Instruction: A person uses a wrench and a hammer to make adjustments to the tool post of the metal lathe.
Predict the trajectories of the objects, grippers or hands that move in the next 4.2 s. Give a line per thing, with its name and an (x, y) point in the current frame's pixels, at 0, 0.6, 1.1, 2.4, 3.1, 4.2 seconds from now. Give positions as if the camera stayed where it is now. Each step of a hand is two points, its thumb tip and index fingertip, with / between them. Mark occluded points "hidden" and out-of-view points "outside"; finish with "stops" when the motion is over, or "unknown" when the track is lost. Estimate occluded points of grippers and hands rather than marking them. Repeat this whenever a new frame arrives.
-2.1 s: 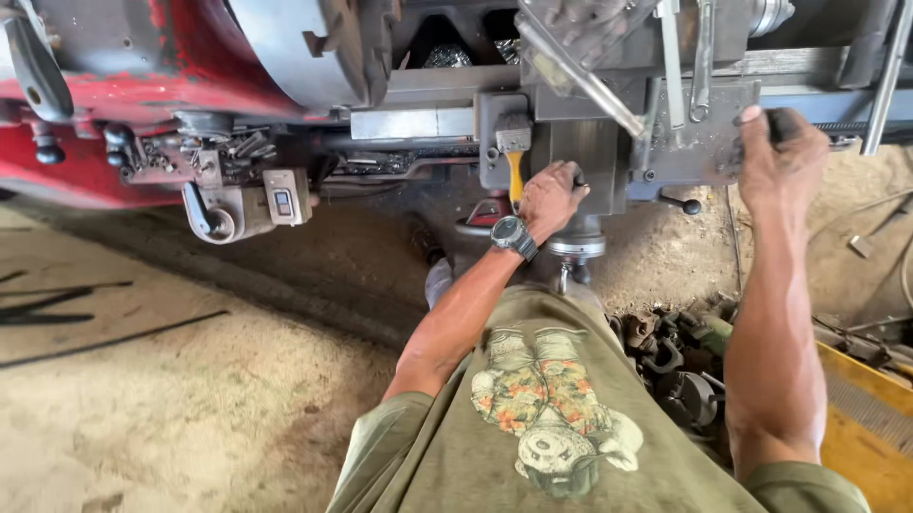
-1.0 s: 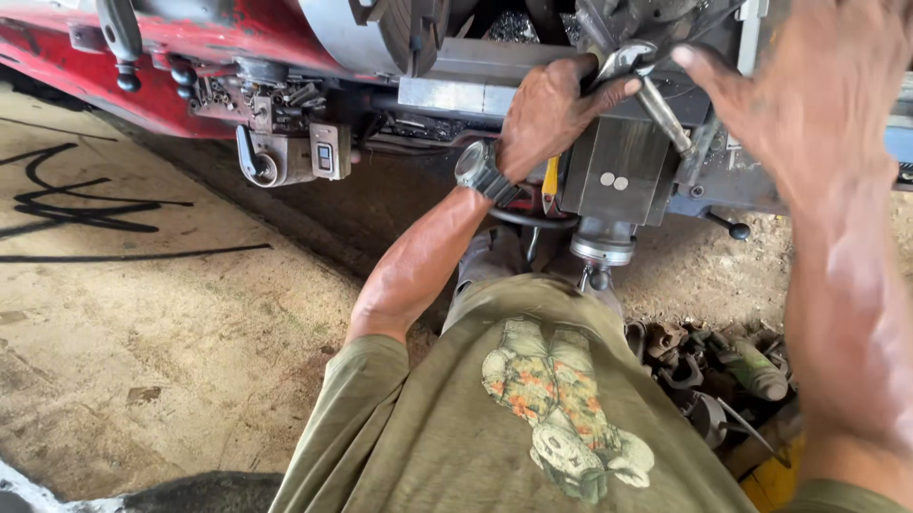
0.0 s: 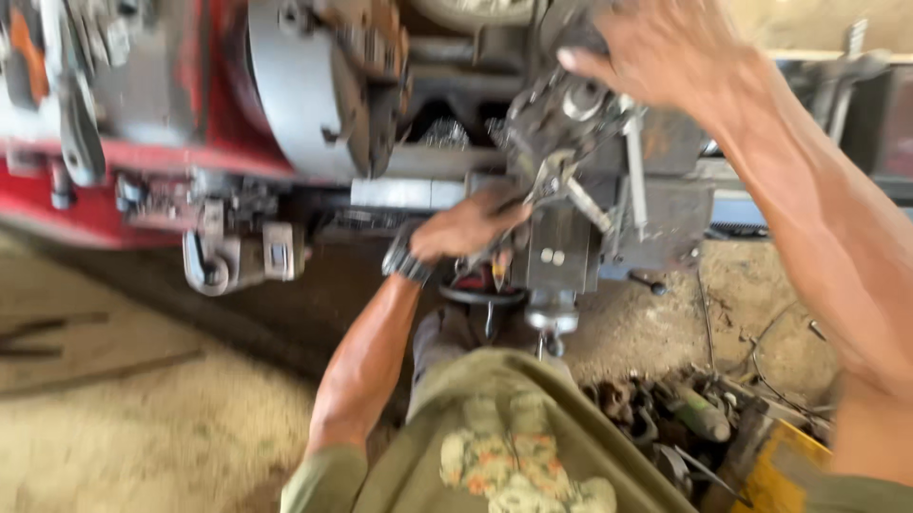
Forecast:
silver adjustable wrench: (514, 217) (513, 221) hidden (555, 237) (535, 236) (498, 119)
steel tool post locking lever: (588, 71) (624, 139) (563, 135) (545, 148) stops
square steel tool post: (564, 117) (564, 117) (564, 117) (569, 135) (564, 119) (564, 119)
left hand: (532, 220)/(537, 227) (517, 231)/(529, 231) (525, 235)/(521, 250) (560, 248)/(572, 263) (547, 250)/(547, 241) (512, 118)/(476, 118)
right hand: (582, 86)/(647, 76) (614, 150)/(610, 187) (567, 141)/(553, 172) (588, 159)/(582, 218) (587, 172)/(595, 184) (545, 139)/(559, 148)

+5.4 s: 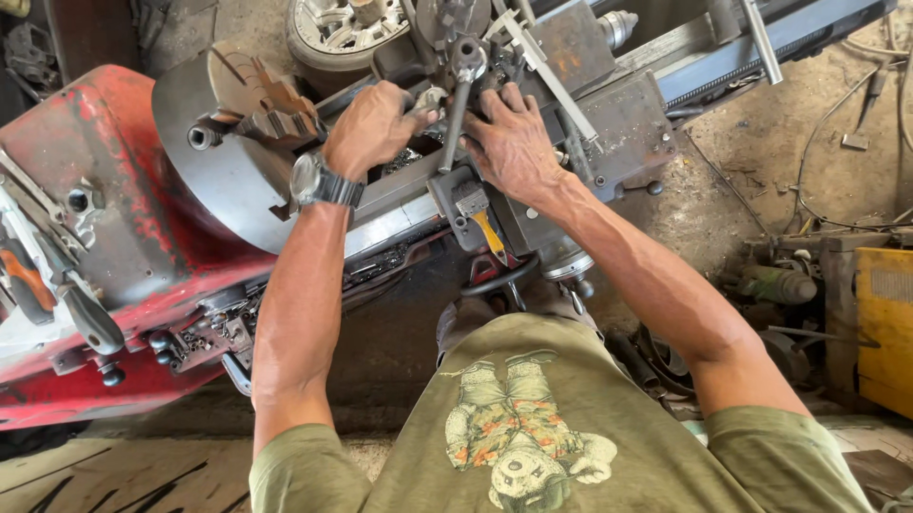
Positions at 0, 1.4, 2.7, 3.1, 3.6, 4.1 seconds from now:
silver adjustable wrench: (392, 117) (457, 173) (427, 252) (398, 186) (397, 160) (395, 134)
left hand: (435, 123)/(415, 142) (467, 187)/(473, 203) (431, 269)/(442, 285) (399, 210)/(408, 214) unknown
right hand: (464, 150)/(464, 124) (482, 141)/(492, 123) (479, 146)/(506, 133) (470, 147)/(503, 123) (470, 125)/(503, 118) (504, 118)/(531, 166)

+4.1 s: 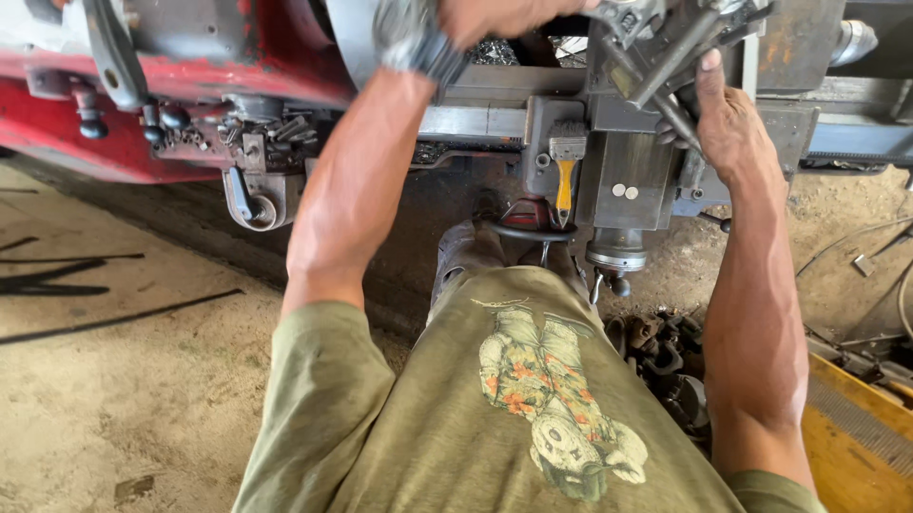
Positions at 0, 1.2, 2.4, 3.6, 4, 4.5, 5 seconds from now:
silver adjustable wrench: (592, 11) (605, 59) outside (572, 106) (621, 125) (598, 53) outside
left hand: (600, 16)/(559, 18) (629, 66)/(603, 85) (617, 32)/(601, 39) (628, 94)/(631, 86) (663, 99)/(635, 119) (668, 82)/(629, 104) (641, 54)/(600, 15)
right hand: (720, 69)/(683, 138) (720, 64)/(719, 121) (696, 60)/(687, 121) (704, 48)/(690, 116) (695, 48)/(695, 113) (705, 54)/(702, 127) (700, 57)/(695, 116)

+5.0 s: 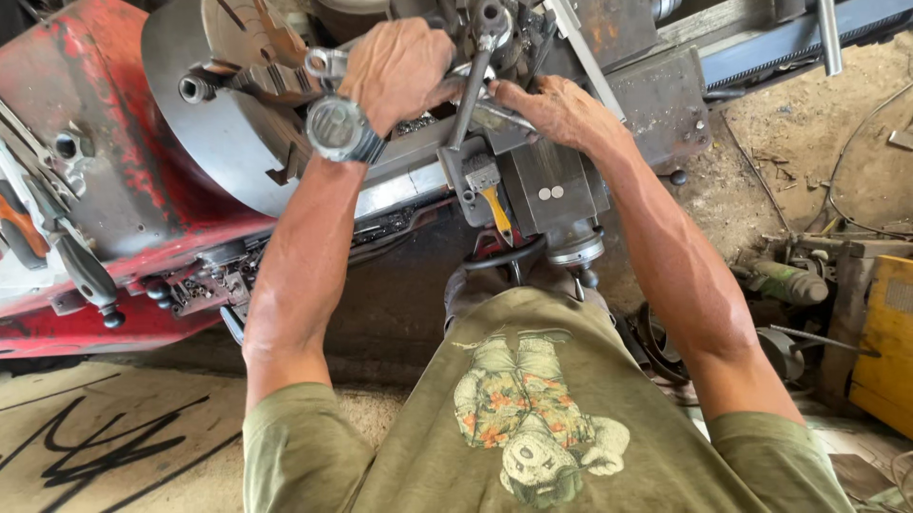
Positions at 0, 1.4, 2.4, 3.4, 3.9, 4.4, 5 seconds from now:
silver adjustable wrench: (385, 68) hidden (432, 76) (442, 127) (415, 141) (381, 84) (381, 143)
round steel boring bar: (499, 111) (499, 111) (499, 111) (499, 111) (499, 111) (524, 113) (516, 108)
left hand: (477, 93)/(425, 83) (496, 87)/(432, 85) (469, 56)/(463, 79) (464, 106)/(485, 114) (418, 117)/(429, 118) (387, 65)/(353, 69) (491, 61)/(478, 53)
right hand: (495, 87)/(538, 122) (489, 85)/(534, 125) (501, 81)/(534, 140) (491, 78)/(518, 123) (490, 80)/(542, 128) (510, 83)/(572, 87) (503, 85)/(551, 86)

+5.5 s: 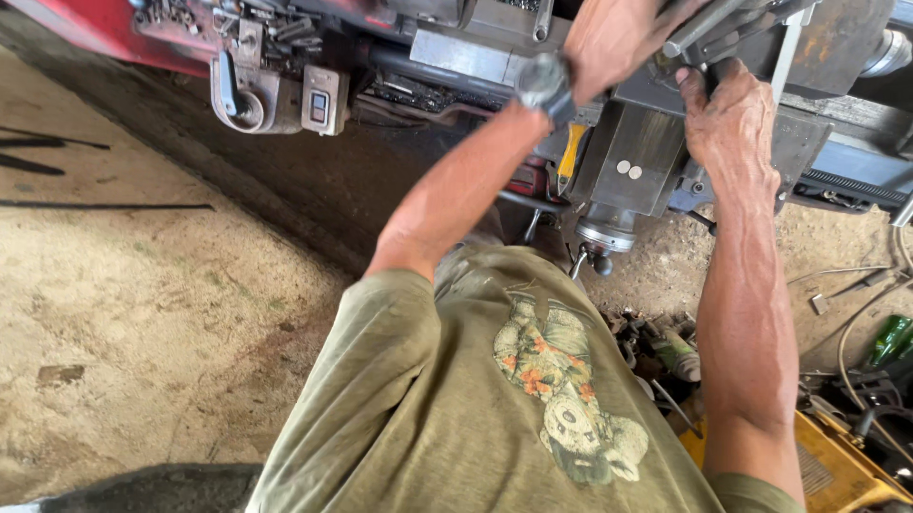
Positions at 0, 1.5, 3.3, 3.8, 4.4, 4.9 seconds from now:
silver adjustable wrench: (544, 14) outside outside outside (580, 63) (591, 92)
round steel boring bar: (682, 60) (699, 38) (780, 24) (699, 67) (693, 76) (706, 69)
left hand: outside/(678, 3) (568, 1)/outside (556, 1)/outside (569, 1)/outside (590, 102)/(597, 114) (613, 111)/(633, 135)
right hand: (685, 78)/(709, 102) (699, 75)/(709, 102) (765, 80)/(765, 109) (697, 107)/(721, 143) (692, 111)/(713, 152) (701, 98)/(717, 111)

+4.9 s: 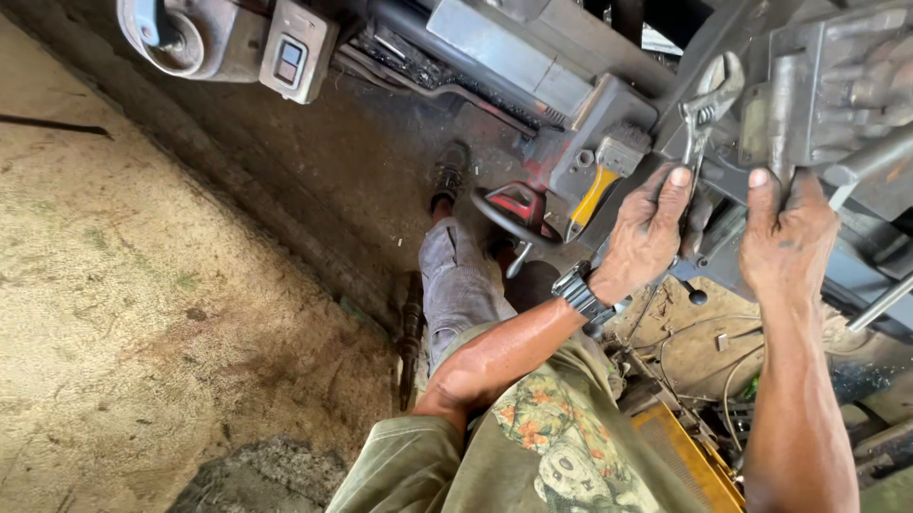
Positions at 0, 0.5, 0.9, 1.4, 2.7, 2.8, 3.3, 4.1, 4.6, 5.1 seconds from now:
silver adjustable wrench: (690, 160) (706, 172) (699, 178) (685, 173) (698, 181) (702, 176) (718, 179) (727, 189) (708, 185) (667, 243)
steel tool post locking lever: (876, 154) (876, 154) (876, 154) (876, 154) (876, 154) (870, 137) outside outside stops
square steel tool post: (849, 88) (849, 88) (849, 88) (849, 88) (836, 110) (834, 125) (887, 164) outside stops
round steel boring bar: (780, 143) (780, 136) (777, 142) (768, 134) (772, 182) (775, 187) (790, 189) (783, 168) (775, 166) (781, 201)
left hand: (685, 177)/(693, 209) (717, 188)/(707, 183) (710, 190)/(706, 200) (704, 179)/(703, 201) (726, 185)/(717, 198) (722, 181)/(708, 204) (730, 187)/(710, 209) (743, 192)/(725, 212) (725, 183)/(713, 203) (698, 252)/(649, 254)
right hand: (766, 177)/(770, 192) (768, 172)/(775, 185) (766, 172)/(776, 188) (763, 168)/(775, 194) (770, 179)/(772, 171) (793, 183)/(763, 189) (800, 176)/(754, 197) (766, 172)/(748, 187) (756, 172)/(736, 182) (798, 182)/(747, 187)

